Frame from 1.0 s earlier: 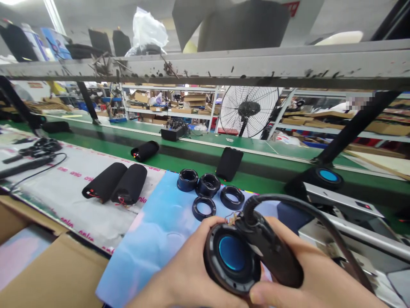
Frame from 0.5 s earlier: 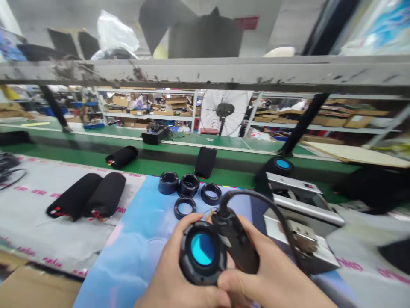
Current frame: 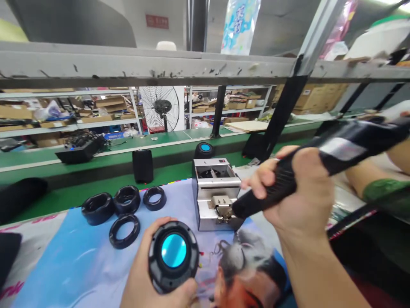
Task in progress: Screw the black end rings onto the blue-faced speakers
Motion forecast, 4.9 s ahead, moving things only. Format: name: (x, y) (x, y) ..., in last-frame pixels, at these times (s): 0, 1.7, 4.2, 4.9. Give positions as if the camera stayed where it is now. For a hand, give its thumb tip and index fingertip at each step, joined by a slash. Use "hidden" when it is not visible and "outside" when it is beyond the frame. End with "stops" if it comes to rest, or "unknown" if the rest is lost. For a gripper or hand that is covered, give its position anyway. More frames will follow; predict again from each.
black electric screwdriver: (314, 164) hidden hidden (251, 171)
black speaker with blue face: (174, 255) (184, 249) (174, 248) (181, 244)
left hand: (194, 268)/(172, 222) (208, 281)/(182, 221) (203, 271)/(182, 214) (201, 269)/(176, 214)

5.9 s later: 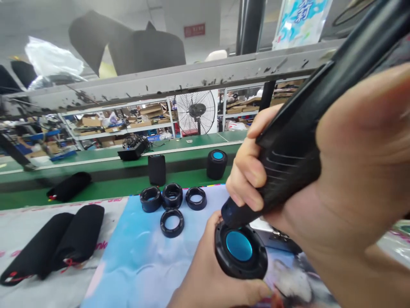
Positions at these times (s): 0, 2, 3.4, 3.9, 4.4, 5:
black electric screwdriver: (301, 141) hidden hidden hidden (228, 169) (207, 203)
black speaker with blue face: (240, 250) (244, 251) (172, 165) (171, 172) stops
black speaker with blue face: (157, 169) (157, 169) (157, 169) (144, 170) (121, 228) (118, 235)
left hand: (277, 293)/(238, 213) outside/(220, 207) (178, 155)/(174, 155) (144, 158)/(138, 155) (133, 227)/(98, 195) (129, 240)/(112, 219)

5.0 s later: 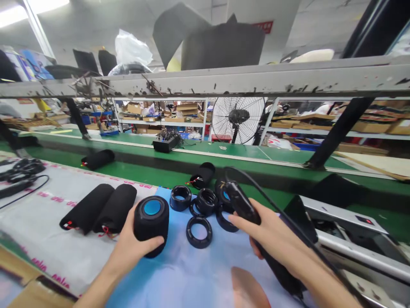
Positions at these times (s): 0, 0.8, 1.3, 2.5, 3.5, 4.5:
black electric screwdriver: (259, 231) (282, 237) (334, 241) (337, 242) (345, 241) (347, 238)
black speaker with blue face: (222, 192) (222, 192) (229, 188) (297, 227) stops
stack of black end rings: (206, 201) (206, 201) hidden (208, 197) (212, 236) (210, 239)
left hand: (162, 233)/(147, 205) (178, 233)/(154, 200) (247, 188)/(240, 173) (226, 214)/(223, 200) (221, 264)/(216, 247) (239, 234)/(234, 223)
right hand: (228, 210)/(238, 213) (262, 204)/(258, 208) (323, 207)/(300, 204) (314, 204)/(299, 207) (319, 207)/(306, 209) (318, 206)/(307, 207)

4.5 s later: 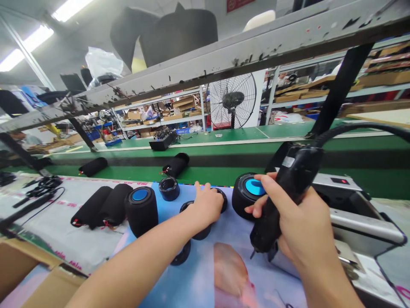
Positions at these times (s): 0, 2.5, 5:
black electric screwdriver: (285, 197) (351, 231) hidden
black speaker with blue face: (249, 195) (202, 298) hidden
black end ring: (218, 199) hidden (230, 235)
left hand: (222, 213)/(219, 204) outside/(214, 212) unknown
right hand: (254, 172)/(262, 176) (339, 196)/(310, 194) unknown

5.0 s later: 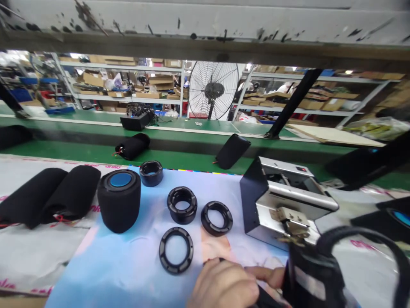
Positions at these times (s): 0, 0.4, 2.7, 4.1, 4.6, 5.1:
black electric screwdriver: hidden (239, 232) (336, 297) hidden hidden hidden
black speaker with blue face: hidden (235, 293) (264, 291) (264, 292) (264, 289) (258, 298)
black end ring: (217, 216) (217, 216) (254, 273) (258, 279) (260, 277) (240, 282)

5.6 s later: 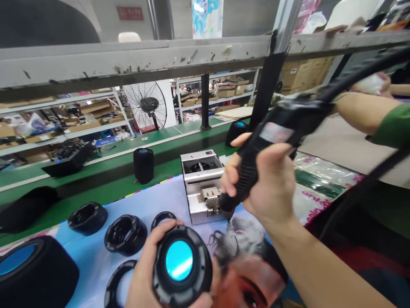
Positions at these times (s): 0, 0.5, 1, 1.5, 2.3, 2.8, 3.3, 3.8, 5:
black electric screwdriver: (266, 150) (229, 153) (217, 166) (226, 156) hidden hidden hidden (221, 158) hidden
black speaker with blue face: (181, 267) (190, 254) stops
black end ring: (181, 264) (190, 252) (190, 250) stops
left hand: (198, 265)/(174, 225) (208, 265)/(180, 216) (213, 256)/(190, 216) (207, 269)/(182, 218) (209, 271)/(187, 216) (212, 275)/(190, 220) (208, 270)/(187, 217) (221, 263)/(183, 217) (210, 278)/(186, 217)
right hand: (270, 140)/(239, 149) (217, 145)/(214, 164) (206, 154)/(209, 169) (209, 147)/(213, 165) unknown

